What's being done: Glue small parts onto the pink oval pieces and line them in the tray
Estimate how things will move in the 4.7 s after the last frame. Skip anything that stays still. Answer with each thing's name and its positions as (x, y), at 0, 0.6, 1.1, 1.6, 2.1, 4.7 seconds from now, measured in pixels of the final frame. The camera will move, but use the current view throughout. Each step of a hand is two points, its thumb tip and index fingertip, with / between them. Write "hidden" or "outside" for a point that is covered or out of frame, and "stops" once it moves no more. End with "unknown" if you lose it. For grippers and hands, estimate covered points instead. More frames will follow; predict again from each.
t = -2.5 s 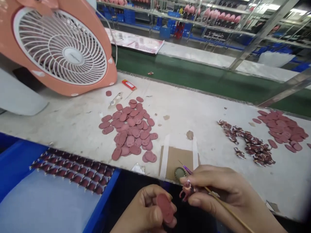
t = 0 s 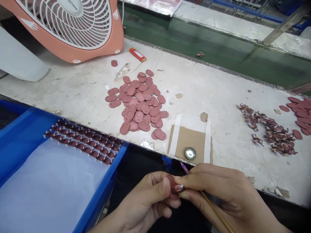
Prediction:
wooden glue applicator with purple tip: (208, 199) (206, 199) (204, 198) (202, 196) (223, 202) hidden
pink oval piece: (172, 186) (173, 187) (177, 207) (172, 189) (175, 178) (162, 170)
small brown and white figurine: (178, 188) (180, 195) (181, 198) (181, 201) (179, 177) (169, 172)
left hand: (173, 176)/(176, 187) (174, 181)/(176, 188) (185, 222)/(177, 205) (171, 186)/(177, 190) (170, 168)/(177, 177) (159, 161)/(169, 168)
right hand: (185, 187)/(175, 189) (186, 196)/(178, 192) unknown

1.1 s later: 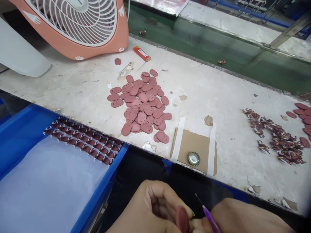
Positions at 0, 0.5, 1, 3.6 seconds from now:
wooden glue applicator with purple tip: (211, 210) (208, 208) (232, 217) hidden
pink oval piece: (182, 220) (176, 199) (177, 185) (166, 178)
small brown and white figurine: (185, 209) (186, 212) (182, 183) (173, 180)
left hand: outside/(181, 216) (175, 196)/(180, 199) (172, 173)/(180, 184) (162, 168)/(173, 175)

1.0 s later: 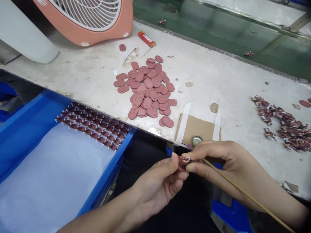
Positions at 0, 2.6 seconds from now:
pink oval piece: (180, 163) (171, 151)
small brown and white figurine: (185, 161) (178, 153)
left hand: (176, 155)/(183, 161) (168, 142)/(177, 151)

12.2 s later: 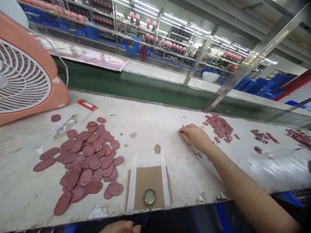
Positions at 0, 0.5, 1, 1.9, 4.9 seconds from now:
wooden glue applicator with purple tip: (191, 143) (190, 149) (203, 194) outside outside
small brown and white figurine: hidden (174, 143) (174, 184) outside outside
right hand: (178, 134)/(179, 132) (175, 141)/(174, 138) (173, 185)/(169, 183) outside outside

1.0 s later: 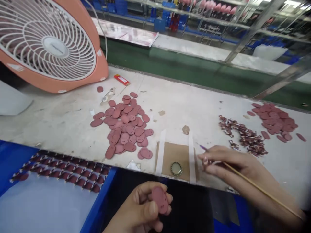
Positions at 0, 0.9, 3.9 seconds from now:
wooden glue applicator with purple tip: (247, 179) (201, 214) (182, 226)
pink oval piece: hidden (159, 209) (152, 217)
small brown and white figurine: (206, 162) (166, 206) (157, 219)
right hand: (204, 162)/(199, 159) (169, 211)/(163, 213) (159, 223)/(160, 225)

